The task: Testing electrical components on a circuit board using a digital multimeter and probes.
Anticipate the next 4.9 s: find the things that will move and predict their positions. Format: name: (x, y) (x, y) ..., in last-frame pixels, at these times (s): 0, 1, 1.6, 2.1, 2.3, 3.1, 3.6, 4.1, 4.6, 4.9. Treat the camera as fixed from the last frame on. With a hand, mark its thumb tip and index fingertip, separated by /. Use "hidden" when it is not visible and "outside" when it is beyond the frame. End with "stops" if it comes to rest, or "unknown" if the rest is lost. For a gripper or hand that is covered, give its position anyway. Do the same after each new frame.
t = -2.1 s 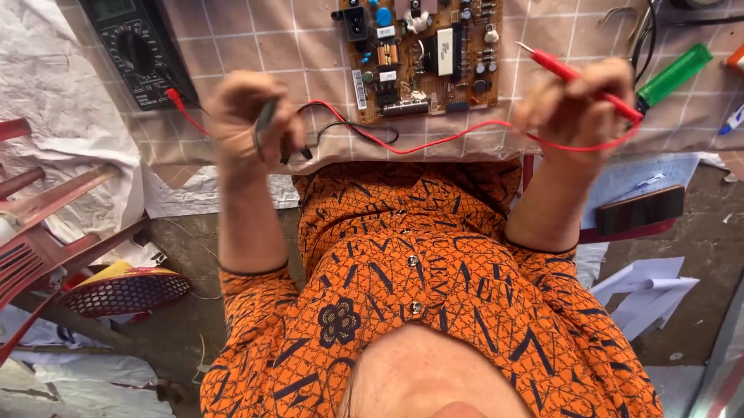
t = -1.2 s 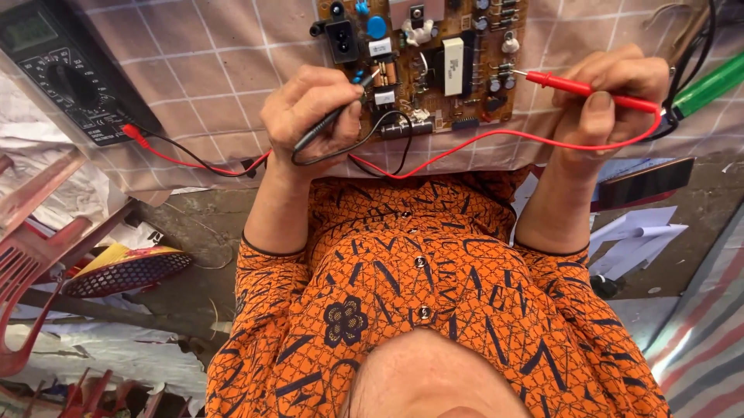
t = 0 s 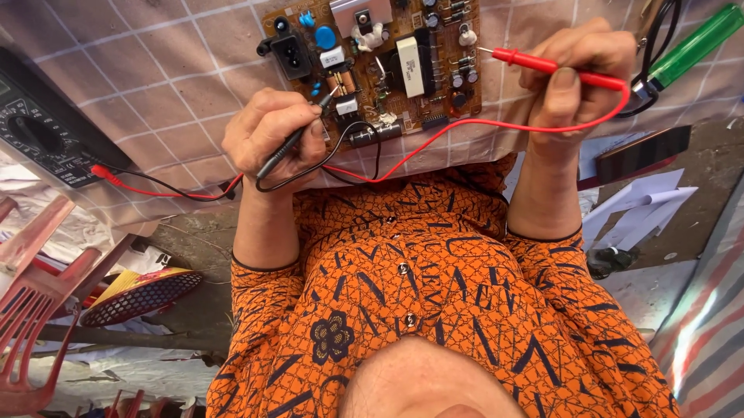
red multimeter probe: (555, 69) (530, 78) (530, 78) (532, 73) (532, 68) (538, 81) (534, 62) (522, 52) (536, 41) (537, 41)
black multimeter probe: (293, 137) (275, 144) (281, 142) (279, 136) (278, 130) (295, 134) (291, 124) (287, 117) stops
left hand: (316, 119)/(317, 113) (287, 119)/(286, 117) (292, 118)/(292, 118) (295, 111)/(293, 114) (298, 106)/(295, 105) (306, 122)/(306, 111) (309, 124)/(300, 108) (304, 109)/(298, 107) stops
right hand: (565, 61)/(569, 63) (562, 83)/(555, 71) (561, 83)/(554, 72) (558, 71)/(550, 66) (564, 64)/(552, 64) (546, 84)/(561, 61) (554, 76)/(545, 61) (555, 71)/(549, 69) (573, 57)/(571, 58) (572, 60)/(568, 60)

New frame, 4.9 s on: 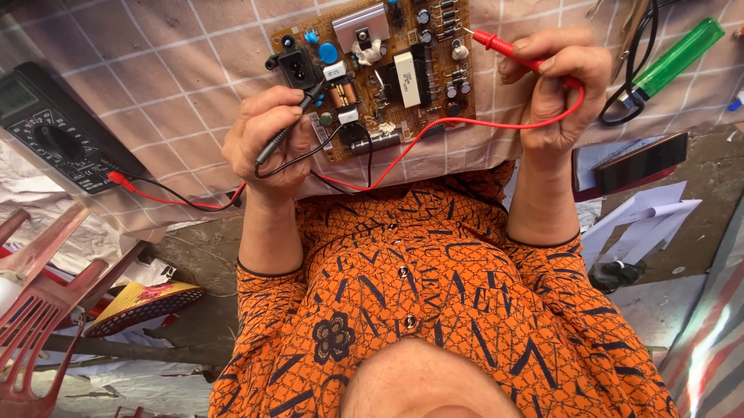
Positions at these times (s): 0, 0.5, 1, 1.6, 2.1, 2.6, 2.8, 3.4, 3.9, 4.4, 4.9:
red multimeter probe: (521, 56) (519, 58) (523, 93) (519, 97) (508, 94) (494, 102) (482, 106) (477, 110) (478, 101) (471, 94) (472, 96)
black multimeter probe: (287, 123) (284, 126) (279, 142) (284, 147) (283, 143) (279, 149) (300, 153) (302, 158) (300, 155) (297, 153) (293, 146)
left hand: (303, 115)/(296, 113) (301, 116)/(296, 114) (297, 124)/(291, 135) (299, 122)/(300, 133) (303, 120)/(298, 132) (300, 132)/(297, 145) (320, 137)/(318, 146) (318, 137)/(321, 146) (315, 134)/(319, 143) (315, 134)/(315, 140) (311, 130)/(309, 138)
right hand: (553, 72)/(551, 73) (552, 70)/(555, 67) (555, 85)/(557, 82) (552, 86)/(562, 89) (534, 85)/(541, 84) (518, 103)/(522, 94) (496, 101)/(500, 103) (491, 108)/(495, 104) (501, 104)/(500, 98) (491, 90)/(489, 98) (488, 92)/(488, 96)

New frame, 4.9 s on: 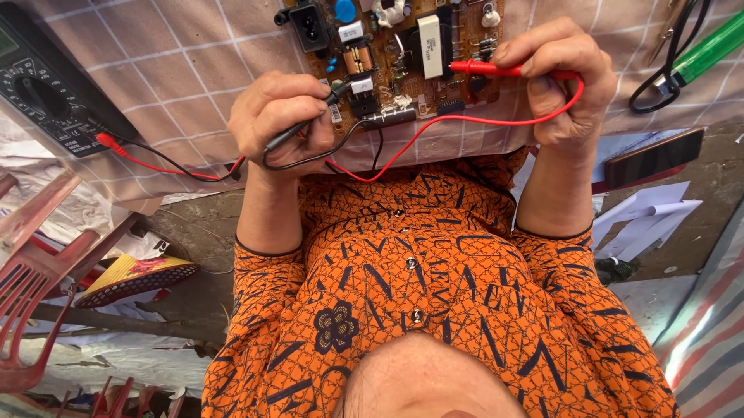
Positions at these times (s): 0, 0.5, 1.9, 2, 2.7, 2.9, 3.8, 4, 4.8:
red multimeter probe: (509, 71) (508, 73) (510, 72) (510, 72) (538, 60) (499, 45) (494, 32) (499, 49) (482, 98)
black multimeter probe: (305, 117) (311, 117) (309, 126) (307, 125) (311, 119) (294, 94) (298, 39) (305, 55) (284, 125)
brown circuit board: (396, 45) (396, 45) (396, 45) (396, 45) (396, 45) (386, 14) (363, 49) stops
left hand: (326, 99)/(323, 109) (332, 102)/(328, 104) (327, 107)/(323, 109) (328, 106)/(322, 109) (331, 111)/(331, 108) (325, 88)/(321, 88) (318, 37)/(308, 26) (327, 54)/(317, 43) (302, 116)/(295, 113)
right hand: (529, 67)/(527, 72) (531, 74)/(529, 73) (530, 72)/(530, 69) (533, 74)/(531, 70) (559, 33)/(558, 29) (517, 23)/(514, 18) (521, 18)/(510, 20) (527, 38)/(520, 39) (514, 106)/(519, 98)

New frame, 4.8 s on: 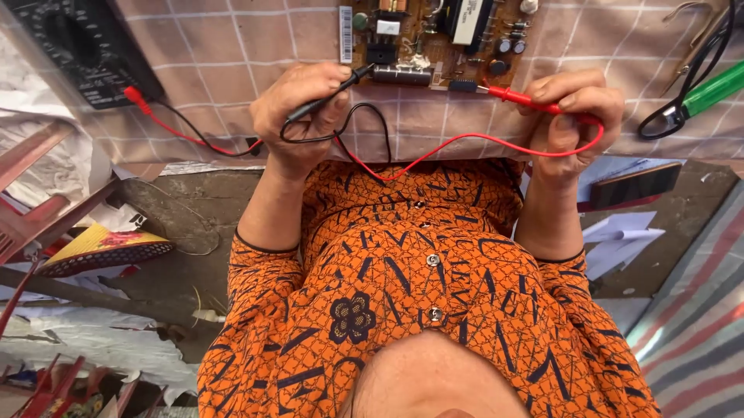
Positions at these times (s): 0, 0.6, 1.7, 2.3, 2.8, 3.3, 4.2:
red multimeter probe: (531, 102) (530, 107) (489, 97) (481, 106) (481, 106) (476, 107) (490, 84)
black multimeter probe: (324, 98) (319, 106) (315, 93) (312, 91) (313, 91) (310, 81) (313, 80)
left hand: (345, 91)/(339, 86) (332, 102)/(323, 102) (336, 87)/(322, 80) (335, 86)/(318, 79) (334, 86)/(323, 77) (335, 80)/(321, 74) (337, 80)/(325, 70)
right hand: (565, 116)/(568, 108) (564, 122)/(568, 114) (514, 120)/(508, 108) (503, 124)/(494, 119) (506, 128)/(495, 122) (498, 125)/(487, 117) (505, 112)/(501, 107)

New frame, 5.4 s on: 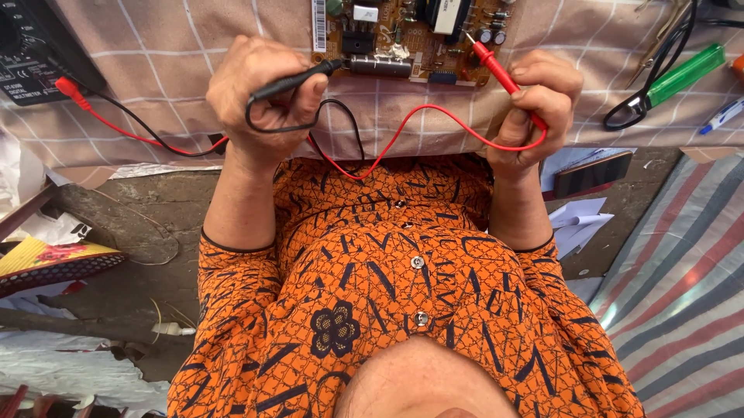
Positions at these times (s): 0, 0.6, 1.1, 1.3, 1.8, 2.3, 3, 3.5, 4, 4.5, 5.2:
red multimeter probe: (503, 78) (476, 82) (475, 82) (481, 80) (499, 74) (487, 72) (491, 77) (482, 70) (492, 64) (524, 86) (508, 81)
black multimeter probe: (294, 80) (287, 79) (304, 78) (308, 81) (310, 73) (306, 68) (301, 68) (301, 69) (301, 65) (311, 94) (313, 90)
left hand: (320, 77)/(307, 68) (308, 66)/(303, 63) (324, 71)/(315, 61) (326, 73)/(321, 62) (328, 66)/(318, 60) (324, 62)/(314, 54) (320, 61)/(313, 53) (319, 60)/(310, 52) (320, 57)/(312, 52) (331, 85)/(317, 83) (334, 81)/(321, 77)
right hand: (522, 108)/(515, 98) (494, 116)/(489, 108) (490, 117)/(486, 107) (501, 115)/(493, 105) (516, 108)/(507, 102) (499, 108)/(484, 106) (505, 116)/(494, 117) (485, 122)/(470, 116) (503, 116)/(489, 104) (543, 133)/(528, 131) (502, 131)/(497, 124)

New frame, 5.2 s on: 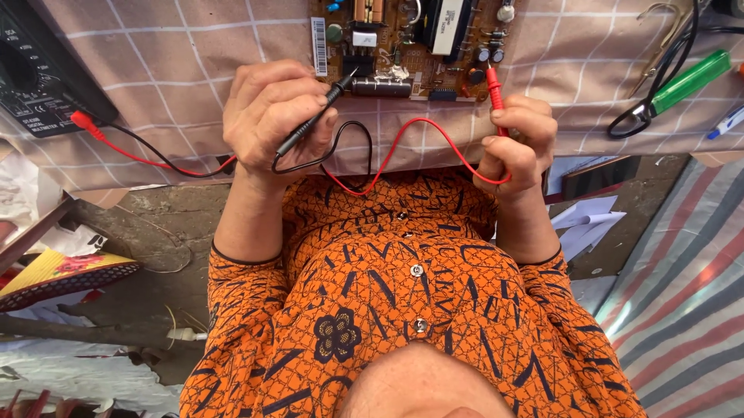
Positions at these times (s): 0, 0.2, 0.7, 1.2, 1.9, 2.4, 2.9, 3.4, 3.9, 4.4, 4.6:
red multimeter probe: (498, 101) (497, 100) (500, 99) (503, 99) (502, 97) (510, 97) (504, 98) (497, 99) (491, 96) (516, 87) (538, 103)
right hand: (493, 148)/(489, 141) (497, 144)/(490, 136) (503, 142)/(492, 133) (510, 142)/(496, 130) (515, 162)/(494, 127) (536, 153)/(509, 121) (518, 157)/(497, 129) (493, 149)/(485, 137) (489, 130)/(469, 137) (536, 139)/(515, 125) (577, 137)/(562, 128)

